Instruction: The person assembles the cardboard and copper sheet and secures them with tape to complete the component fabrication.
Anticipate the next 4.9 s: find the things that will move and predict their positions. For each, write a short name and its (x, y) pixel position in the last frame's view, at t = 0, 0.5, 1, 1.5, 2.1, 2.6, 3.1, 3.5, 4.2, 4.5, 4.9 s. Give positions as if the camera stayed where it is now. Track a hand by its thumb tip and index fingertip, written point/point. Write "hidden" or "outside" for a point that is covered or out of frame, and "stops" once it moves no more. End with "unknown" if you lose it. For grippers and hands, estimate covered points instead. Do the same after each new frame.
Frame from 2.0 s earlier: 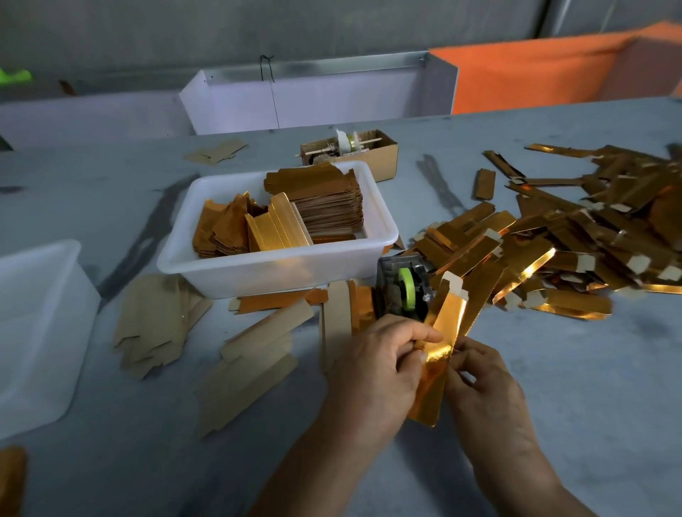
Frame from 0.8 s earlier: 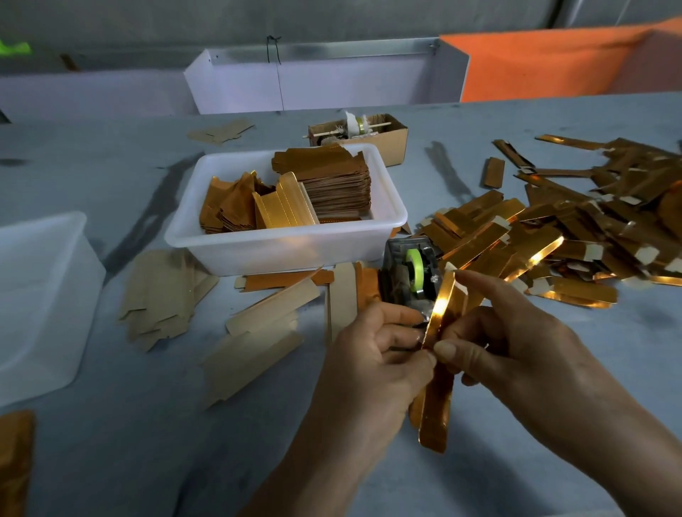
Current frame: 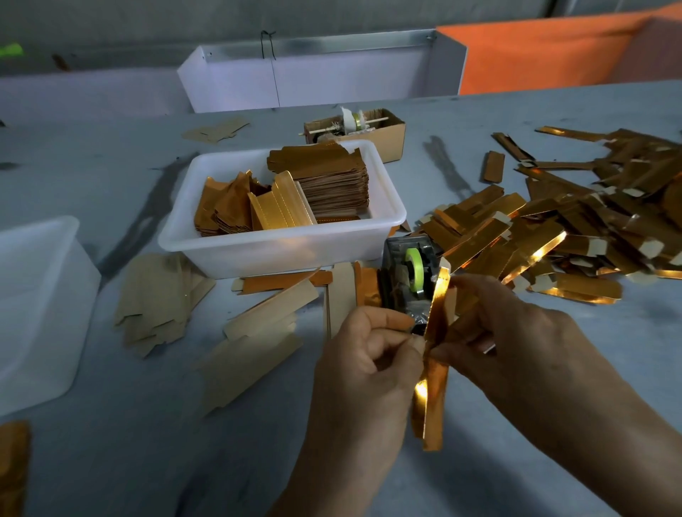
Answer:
gold foil cardboard sleeve: (435, 357) (434, 350) (438, 357) (451, 381) (459, 332) (557, 212) stops
gold foil cardboard sleeve: (351, 294) (351, 294) (351, 294) (351, 294) (351, 294) (358, 300) (358, 316) (389, 354) (436, 351) (428, 349) (432, 370)
left hand: (424, 336)/(420, 320) (414, 334)/(412, 325) (421, 364)/(436, 353) (431, 386)/(435, 379) (401, 335)/(408, 364) (369, 307)/(350, 289) (356, 315)/(341, 300) (406, 351)/(388, 327) (428, 318)/(427, 323) (435, 318)/(434, 332) (452, 334)/(432, 363)
right hand: (419, 343)/(433, 259) (455, 354)/(423, 340) (434, 359)/(415, 349) (444, 392)/(428, 367) (469, 319)/(442, 310) (487, 309)/(464, 293) (406, 339)/(397, 317) (397, 315)/(381, 307) (433, 294)/(426, 282) (438, 284)/(431, 283) (427, 296)/(423, 292)

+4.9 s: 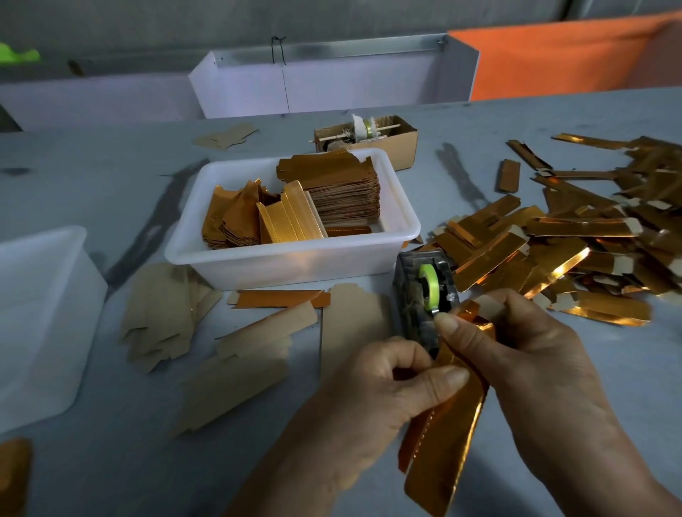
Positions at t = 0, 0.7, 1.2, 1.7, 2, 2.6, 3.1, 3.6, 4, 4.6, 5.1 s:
gold foil cardboard sleeve: (452, 405) (458, 425) (455, 301) (452, 209) stops
gold foil cardboard blank with tan back: (266, 330) (266, 330) (316, 336) (361, 341) (385, 343) (350, 293) (368, 332) (414, 362) (423, 357) (420, 397) (424, 392)
gold foil cardboard blank with tan back: (231, 386) (231, 386) (282, 412) (341, 442) (382, 463) (344, 412) (320, 354) stops
left hand: (476, 369)/(453, 399) (481, 409)/(475, 409) unknown
right hand: (449, 328)/(443, 319) (420, 366)/(419, 365) unknown

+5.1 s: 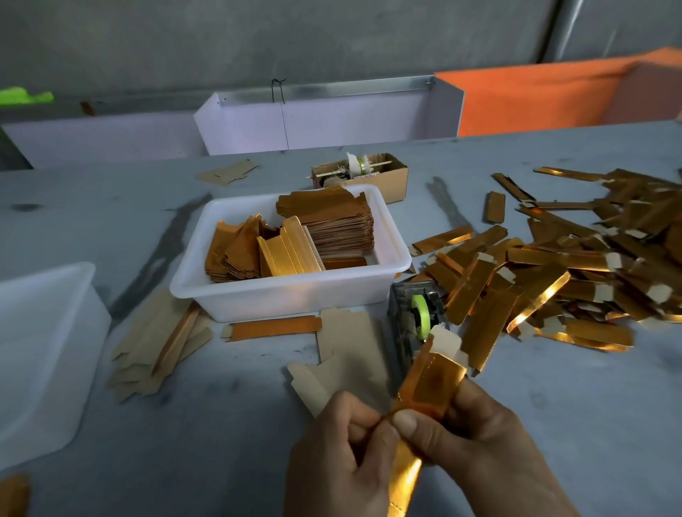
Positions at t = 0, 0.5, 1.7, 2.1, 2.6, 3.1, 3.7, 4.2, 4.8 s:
gold foil cardboard blank with tan back: (418, 421) (397, 415) (423, 397) (426, 389) (420, 391) (443, 389) (447, 404) (440, 412) (437, 373)
left hand: (398, 412)/(380, 434) (391, 409)/(384, 416) (415, 385)/(421, 394) (417, 387)/(418, 385) (417, 390)/(417, 388) (428, 374)/(424, 380) (440, 379)/(445, 384) (437, 389)/(448, 383) (427, 388)/(435, 397)
right hand: (403, 434)/(397, 395) (408, 399)/(395, 380) (431, 356)/(437, 373) (446, 366)/(432, 377) (441, 394)/(444, 419) (454, 397)/(458, 410) (454, 400)/(437, 409) (436, 393)/(456, 364) (428, 410)/(467, 377)

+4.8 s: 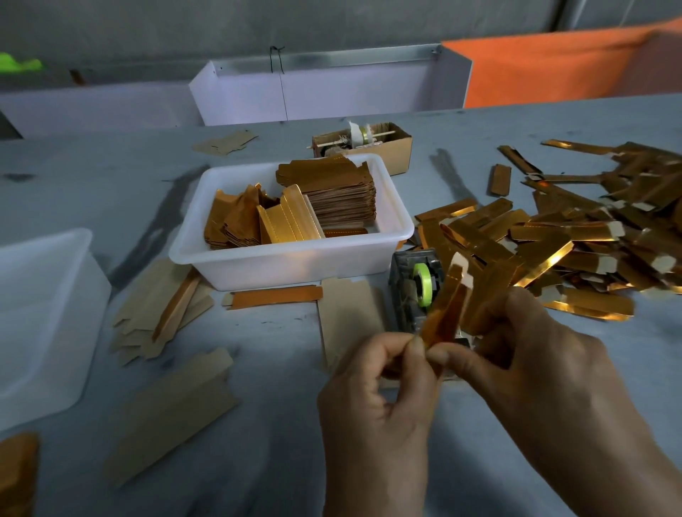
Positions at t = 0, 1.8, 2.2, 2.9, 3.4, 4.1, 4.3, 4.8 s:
gold foil cardboard blank with tan back: (439, 330) hidden (451, 201) stops
gold foil cardboard blank with tan back: (170, 414) (170, 414) (219, 408) (339, 392) (392, 359) (398, 376) (413, 380) (418, 368)
left hand: (429, 344)/(437, 353) (299, 343)/(288, 314) (342, 376)/(303, 324) (344, 415)/(355, 397) (387, 405)/(365, 366) (385, 375)/(390, 382) (401, 373)/(406, 380) (427, 398)/(424, 396)

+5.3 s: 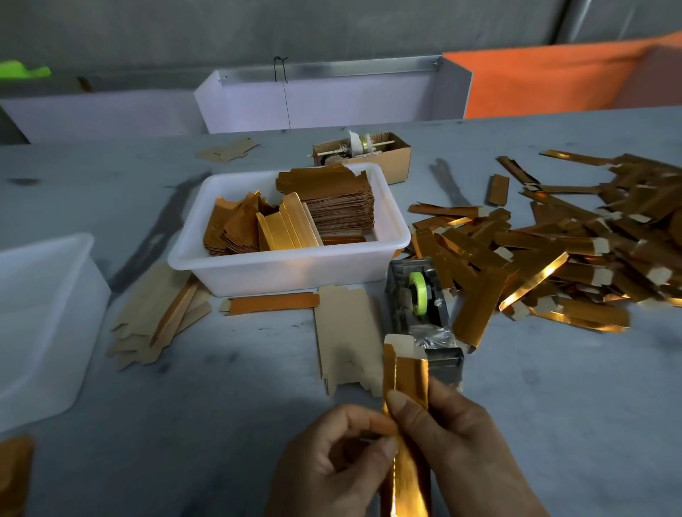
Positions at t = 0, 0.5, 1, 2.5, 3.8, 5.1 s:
gold foil cardboard blank with tan back: (406, 426) (406, 379) (412, 373) (440, 388) (439, 401) (442, 400)
left hand: (398, 445)/(406, 441) (392, 368)/(410, 346) (398, 364)/(411, 341) (436, 365)/(404, 340) (424, 366)/(413, 358) (425, 380)/(425, 385)
right hand: (387, 393)/(378, 403) (430, 327)/(425, 341) (444, 328)/(437, 345) (485, 384)/(446, 372) (416, 374)/(438, 337) (447, 409)/(420, 368)

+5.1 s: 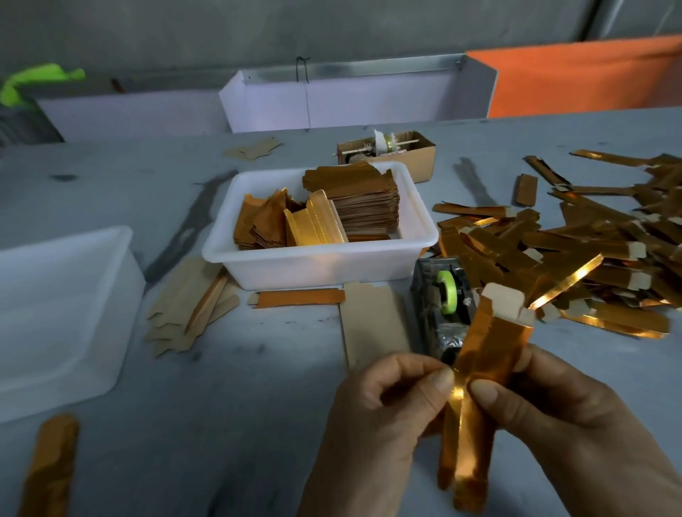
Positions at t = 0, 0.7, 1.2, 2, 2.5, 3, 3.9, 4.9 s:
gold foil cardboard blank with tan back: (480, 394) (618, 254) stops
gold foil cardboard sleeve: (49, 469) (49, 469) (164, 441) (347, 398) (451, 395) (436, 404) (442, 377) (470, 351)
narrow copper foil sleeve: (297, 297) (297, 297) (297, 297) (312, 320) (313, 327) stops

